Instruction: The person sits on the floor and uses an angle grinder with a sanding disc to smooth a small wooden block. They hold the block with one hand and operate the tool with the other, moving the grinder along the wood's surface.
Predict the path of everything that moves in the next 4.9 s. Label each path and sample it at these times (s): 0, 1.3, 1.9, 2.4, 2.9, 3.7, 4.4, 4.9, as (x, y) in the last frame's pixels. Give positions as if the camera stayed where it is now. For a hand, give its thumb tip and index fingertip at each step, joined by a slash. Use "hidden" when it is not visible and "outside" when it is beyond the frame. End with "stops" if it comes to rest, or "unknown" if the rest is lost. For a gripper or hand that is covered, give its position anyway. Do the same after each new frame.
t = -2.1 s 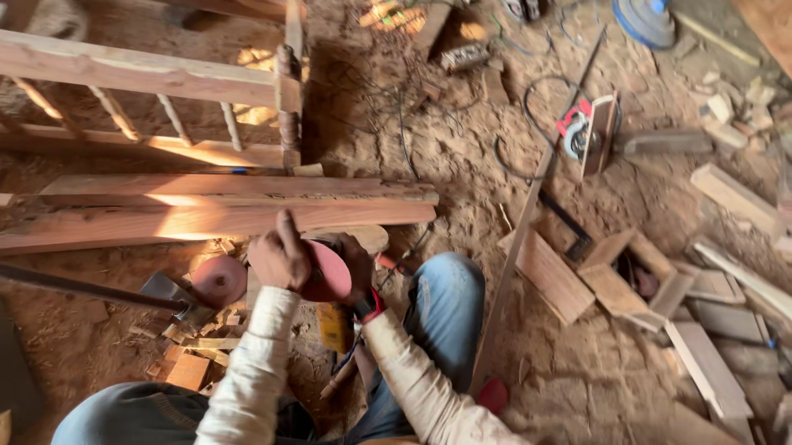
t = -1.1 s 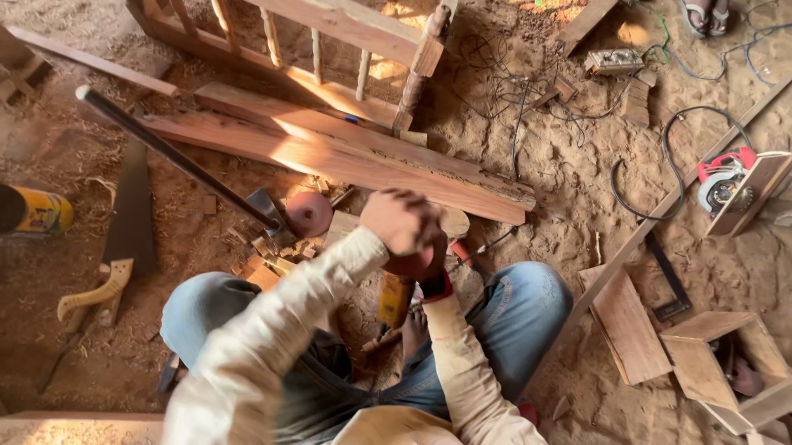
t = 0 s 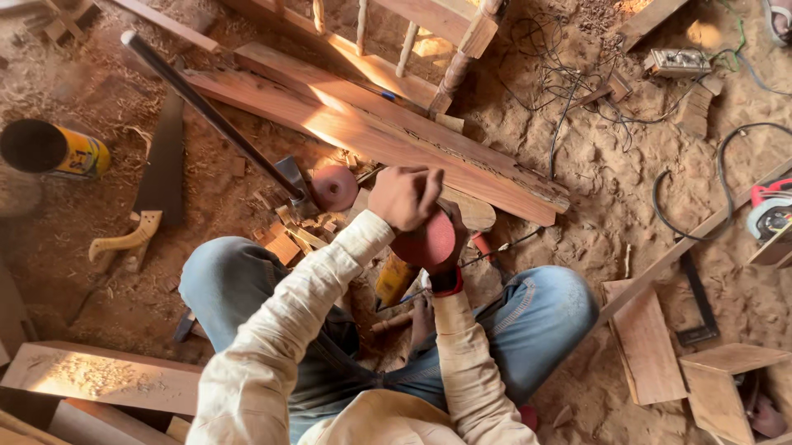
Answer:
orange angle grinder with sanding disc: (408, 257) (410, 269) (433, 244) (425, 241) (430, 244) (422, 241) (443, 252) (441, 254)
left hand: (437, 176)/(430, 191) (484, 213)/(479, 198) (437, 280)/(412, 235) (420, 284)/(428, 232) (388, 199)/(396, 183) (452, 153)/(435, 151) (438, 194)/(451, 168) (433, 207)/(441, 180)
right hand: (428, 212)/(430, 195) (435, 205)/(427, 183) (450, 205)/(466, 189) (488, 196)/(443, 188) (480, 212)/(452, 196) (477, 211)/(451, 196) (520, 222)/(487, 197) (512, 222)/(485, 200)

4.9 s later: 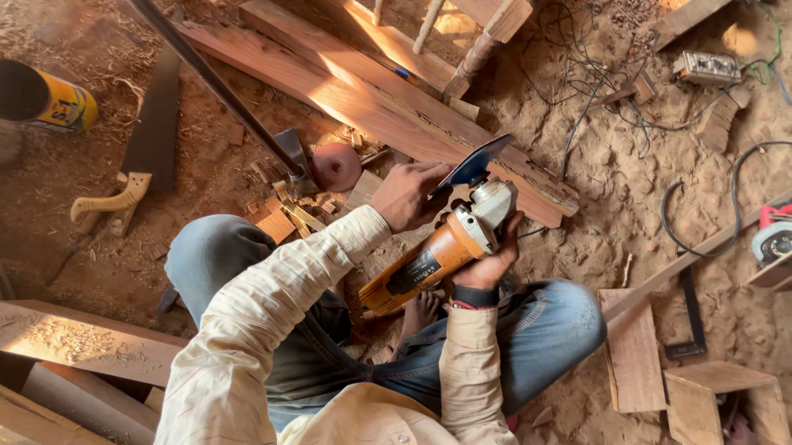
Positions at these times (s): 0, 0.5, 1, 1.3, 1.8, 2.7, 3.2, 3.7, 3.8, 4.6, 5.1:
orange angle grinder with sanding disc: (445, 245) (437, 239) (448, 229) (472, 215) (363, 191) (361, 198) (372, 202) (369, 195) (368, 192) (377, 195) (400, 199)
left hand: (444, 195)/(455, 166) (456, 153)/(454, 142) (437, 188)/(446, 154) (439, 261)/(434, 202) (372, 195)/(373, 175) (347, 193)/(377, 178) (374, 201)/(386, 195) (378, 197)/(376, 191) (382, 194)/(371, 180) (394, 211)/(364, 188) (409, 219)/(389, 189)
right hand: (524, 219)/(498, 192) (513, 216)/(482, 189) (527, 215)/(498, 188) (526, 209)/(506, 187) (403, 253)/(407, 206) (395, 278)/(399, 230) (478, 203)/(510, 196) (468, 218)/(493, 198) (467, 214)/(489, 196) (467, 203)/(468, 187) (467, 203)/(473, 185)

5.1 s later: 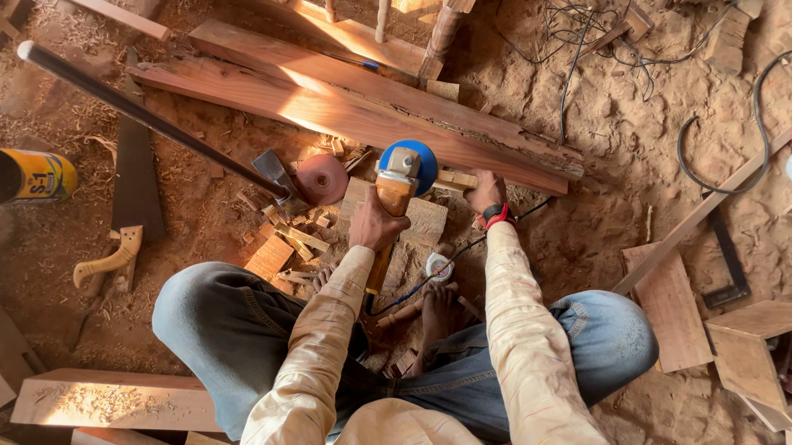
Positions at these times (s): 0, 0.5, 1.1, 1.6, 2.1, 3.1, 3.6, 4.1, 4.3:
orange angle grinder with sanding disc: (392, 201) (390, 203) (380, 201) (377, 201) (372, 200) (385, 198) (394, 201) (400, 202) (393, 202)
left hand: (404, 221)/(378, 193) (402, 223)/(376, 197) (397, 219)/(369, 195) (394, 219)/(367, 196) (390, 214)/(361, 193) (402, 217)/(375, 192) (409, 221)/(381, 197) stops

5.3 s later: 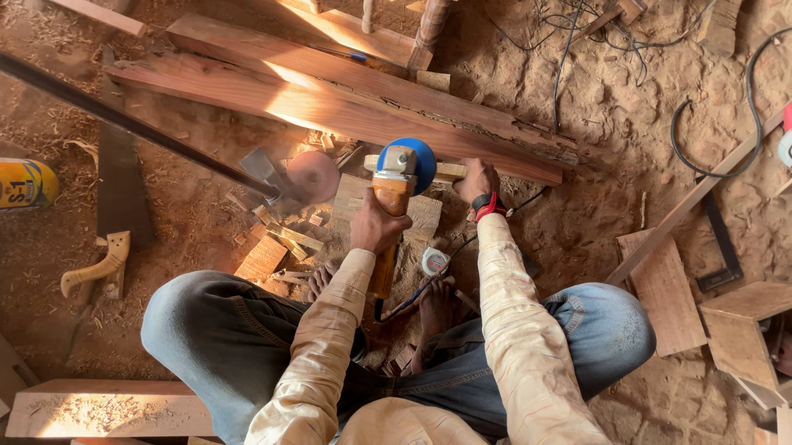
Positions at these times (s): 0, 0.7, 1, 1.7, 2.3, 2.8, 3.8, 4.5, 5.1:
orange angle grinder with sanding disc: (391, 199) (385, 192) (383, 186) (382, 192) (378, 182) (390, 186) (381, 193) (341, 184) (332, 187)
small oval wooden block: (444, 171) (441, 170) (442, 162) (440, 168) (437, 162) (446, 161) (439, 168) (418, 163) (431, 157)
left hand: (405, 221)/(378, 197) (402, 213)/(371, 189) (400, 206)/(366, 180) (397, 212)/(368, 191) (396, 203)/(360, 177) (410, 205)/(375, 177) (396, 214)/(368, 193) (364, 197)/(329, 185) (352, 193)/(320, 186)
right hand: (458, 184)/(458, 165) (451, 171)/(457, 144) (453, 173)/(453, 156) (455, 176)/(456, 159) (451, 169)/(452, 153) (453, 169)/(454, 148) (459, 177)/(458, 161) (457, 175)/(459, 157) (453, 162)/(476, 139)

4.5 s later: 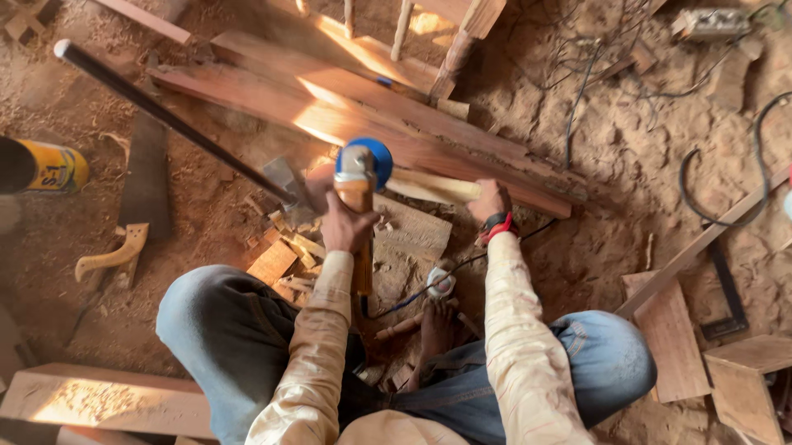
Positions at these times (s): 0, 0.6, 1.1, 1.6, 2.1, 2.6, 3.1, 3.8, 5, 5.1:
orange angle grinder with sanding disc: (355, 199) (347, 201) (362, 211) (374, 216) (373, 218) (378, 218) (385, 217) (374, 216) (392, 217) (399, 217)
small oval wooden block: (431, 187) (443, 182) (438, 192) (444, 191) (443, 191) (445, 192) (448, 192) (442, 191) (453, 191) (459, 192)
left hand: (376, 213)/(343, 199) (366, 208)/(335, 199) (382, 221)/(348, 208) (396, 226)/(363, 209) (393, 232)/(363, 213) (393, 234)/(366, 211) (398, 236)/(372, 215) (393, 232)/(363, 209) (406, 237)/(379, 214) (412, 237)/(385, 214)
right hand: (467, 201)/(471, 184) (465, 188)/(489, 169) (464, 201)/(472, 182) stops

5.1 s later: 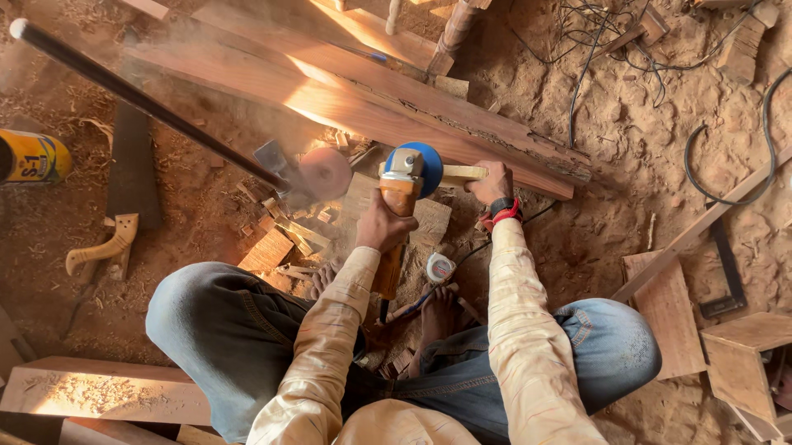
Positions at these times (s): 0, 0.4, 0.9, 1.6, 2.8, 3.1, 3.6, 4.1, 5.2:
orange angle grinder with sanding disc: (397, 201) (385, 200) (382, 197) (382, 198) (360, 193) (329, 190) (336, 189) (360, 196) (367, 198)
small oval wooden block: (458, 173) (449, 173) (448, 173) (447, 172) (438, 171) stops
left hand: (410, 222)/(382, 198) (402, 221)/(374, 197) (400, 218)/(371, 195) (399, 217)/(370, 195) (381, 210)/(346, 192) (350, 193)/(320, 183) (357, 197)/(327, 187) (379, 207)/(348, 194) (391, 210)/(355, 193)
right hand: (463, 184)/(470, 169) (464, 182)/(468, 167) (465, 182)/(469, 168) (464, 182)/(469, 167) (462, 180)/(480, 159) (467, 184)/(485, 173) (466, 181)/(484, 155) (462, 178)/(471, 154) (470, 178)/(471, 158)

